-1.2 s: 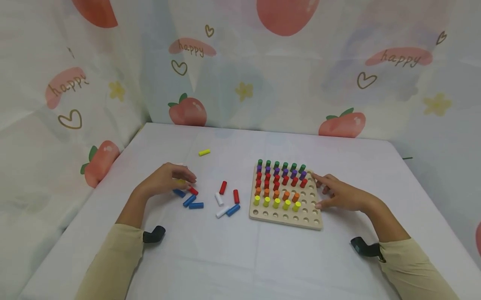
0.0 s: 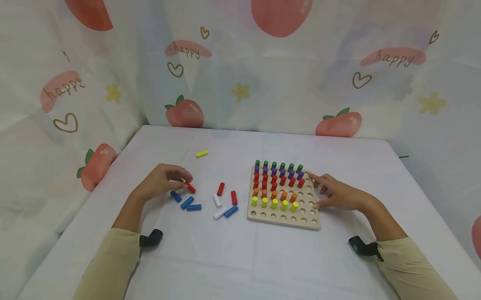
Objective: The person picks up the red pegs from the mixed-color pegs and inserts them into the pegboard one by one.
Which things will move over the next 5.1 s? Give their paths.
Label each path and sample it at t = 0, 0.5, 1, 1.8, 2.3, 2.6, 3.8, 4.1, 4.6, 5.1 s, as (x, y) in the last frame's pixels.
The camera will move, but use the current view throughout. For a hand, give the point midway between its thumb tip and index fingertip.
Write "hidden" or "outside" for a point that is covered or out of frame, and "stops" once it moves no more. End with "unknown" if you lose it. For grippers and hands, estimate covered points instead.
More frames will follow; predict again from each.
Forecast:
red wooden peg: (190, 188) (193, 187) (193, 187) (194, 188) (195, 187) (197, 184) (216, 176) (221, 175) (231, 173) (243, 172)
left hand: (198, 182) (204, 184) (205, 186) (205, 189) (207, 188) (208, 186) (226, 177) (231, 176) (242, 175) (254, 174)

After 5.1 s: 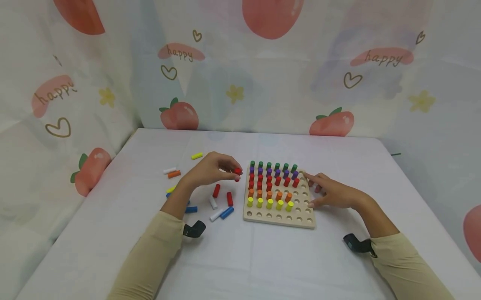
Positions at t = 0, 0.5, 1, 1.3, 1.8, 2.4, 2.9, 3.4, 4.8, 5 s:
red wooden peg: (238, 172) (249, 174) (264, 177) (272, 177) (279, 178) (280, 181) (280, 183) (280, 186) stops
left hand: (249, 174) (260, 175) (275, 177) (282, 178) (290, 180) (291, 182) (290, 184) stops

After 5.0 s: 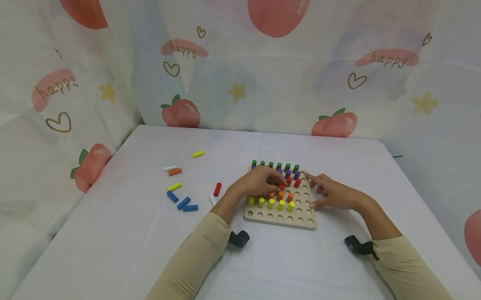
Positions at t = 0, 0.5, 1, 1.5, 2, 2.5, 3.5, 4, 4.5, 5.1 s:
left hand: (291, 188) (291, 188) (290, 186) (280, 184) (269, 182) (257, 182) (232, 184) (225, 185) (224, 181) (225, 177)

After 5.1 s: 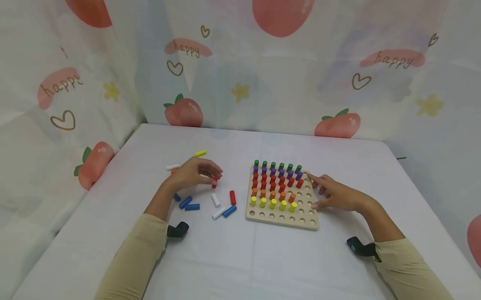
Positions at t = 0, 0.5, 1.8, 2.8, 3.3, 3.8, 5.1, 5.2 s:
red wooden peg: (215, 182) (214, 181) (220, 171) (239, 168) (249, 168) (258, 169) (281, 178) (283, 177)
left hand: (227, 177) (226, 181) (231, 173) (249, 170) (260, 170) (269, 171) (292, 178) (294, 179)

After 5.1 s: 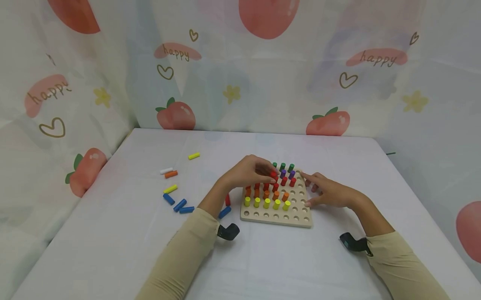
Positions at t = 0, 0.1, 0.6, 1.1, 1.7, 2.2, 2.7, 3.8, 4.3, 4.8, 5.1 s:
red wooden peg: (274, 177) (275, 176) (282, 178) (288, 182) (288, 184) stops
left hand: (284, 177) (286, 178) (293, 180) (299, 184) (298, 186) stops

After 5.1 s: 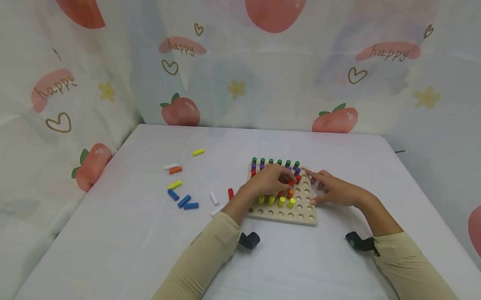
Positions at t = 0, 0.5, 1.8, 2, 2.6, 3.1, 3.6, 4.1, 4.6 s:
left hand: (302, 186) (300, 184) (271, 181) (265, 180) (248, 184) (237, 191) (234, 191) (232, 183) (236, 186)

